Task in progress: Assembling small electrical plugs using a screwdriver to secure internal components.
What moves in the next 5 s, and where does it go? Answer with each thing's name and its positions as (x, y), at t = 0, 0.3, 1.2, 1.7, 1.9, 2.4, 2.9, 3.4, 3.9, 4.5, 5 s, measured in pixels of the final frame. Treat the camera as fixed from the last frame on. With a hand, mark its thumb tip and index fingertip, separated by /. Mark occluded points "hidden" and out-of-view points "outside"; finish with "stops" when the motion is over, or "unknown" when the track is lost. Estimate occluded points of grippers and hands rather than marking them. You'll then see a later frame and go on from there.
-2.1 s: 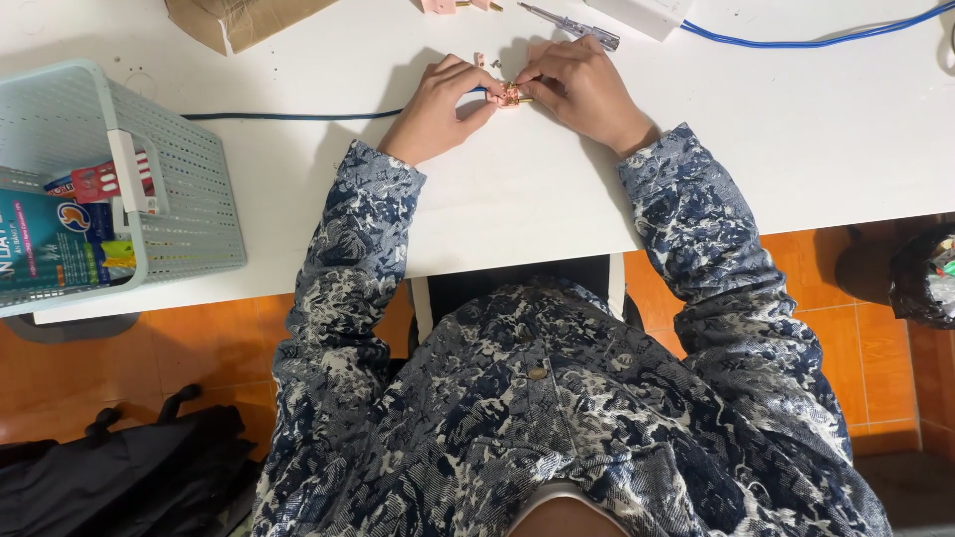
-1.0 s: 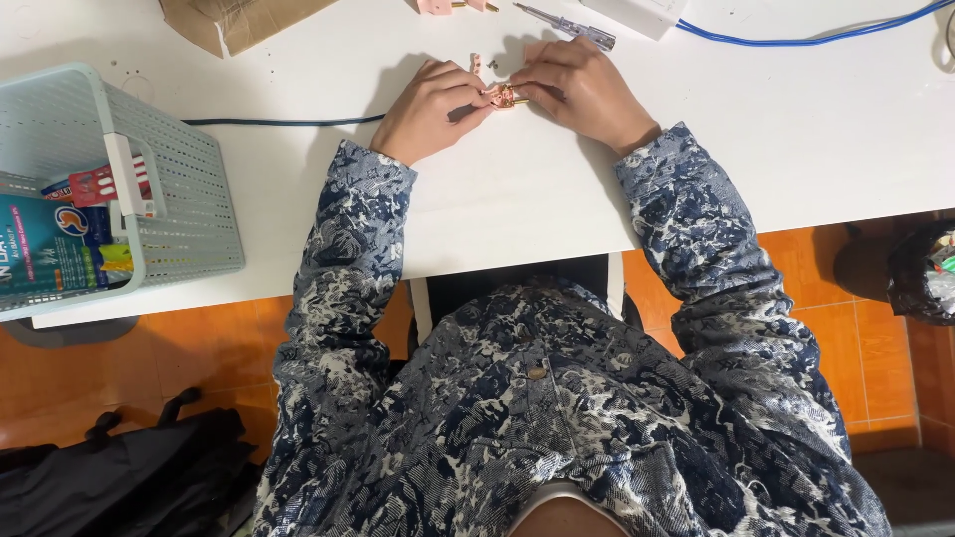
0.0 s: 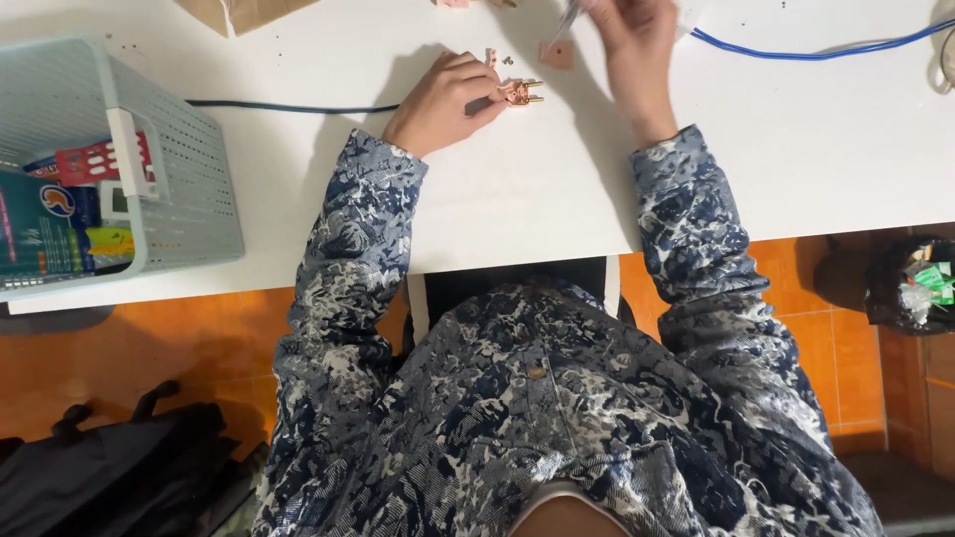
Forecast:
clear-handled tester screwdriver: (569, 18) (549, 32) (535, 47) (531, 42) (533, 41) (530, 47) (533, 41) (534, 41) (533, 44) stops
right hand: (573, 3)/(568, 2) (561, 21)/(548, 16) (530, 47)/outside (522, 43)/(522, 7) (532, 41)/outside (528, 44)/(521, 9) (525, 44)/(526, 9) (531, 43)/(525, 7) (530, 46)/(523, 7) (528, 45)/(523, 12) (527, 49)/(522, 17)

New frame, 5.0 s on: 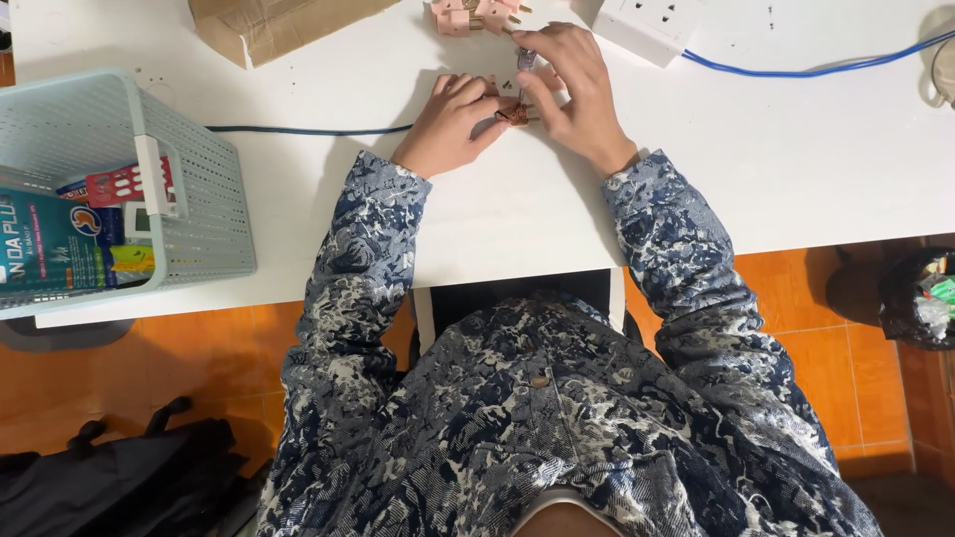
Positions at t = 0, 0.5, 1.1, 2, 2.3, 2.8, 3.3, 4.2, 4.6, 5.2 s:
clear-handled tester screwdriver: (524, 70) (525, 70) (527, 72) (524, 72) (525, 71) (604, 33) (595, 52) (586, 61) stops
right hand: (524, 71)/(518, 43) (517, 73)/(519, 43) (518, 74)/(518, 43) (526, 72)/(521, 41) (522, 72)/(520, 43) (604, 33)/(631, 18) (598, 59)/(603, 40) (595, 72)/(589, 52) (592, 69)/(587, 51) (571, 78)/(571, 61)

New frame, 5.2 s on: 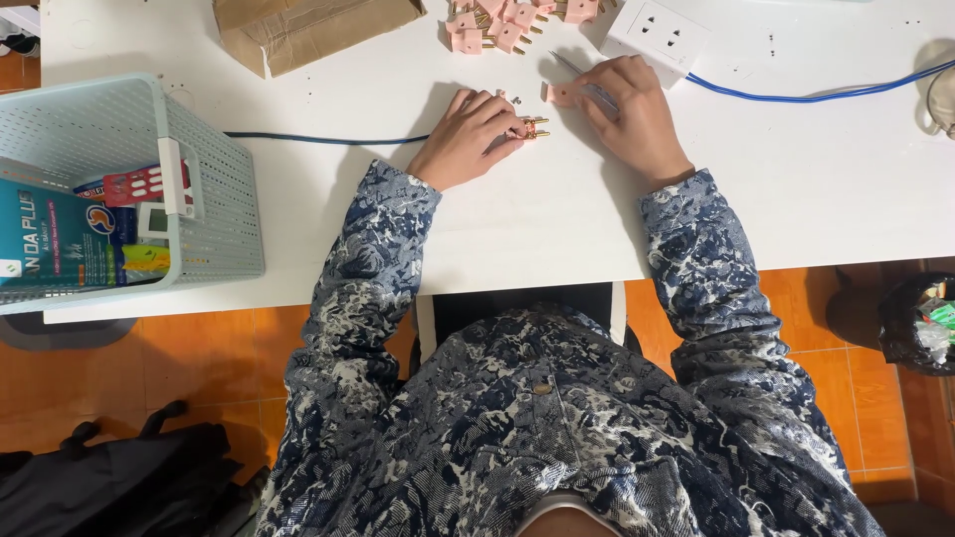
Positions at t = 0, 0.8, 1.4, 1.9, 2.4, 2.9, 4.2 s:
right hand: (579, 96)/(579, 79) (544, 143)/(546, 124) stops

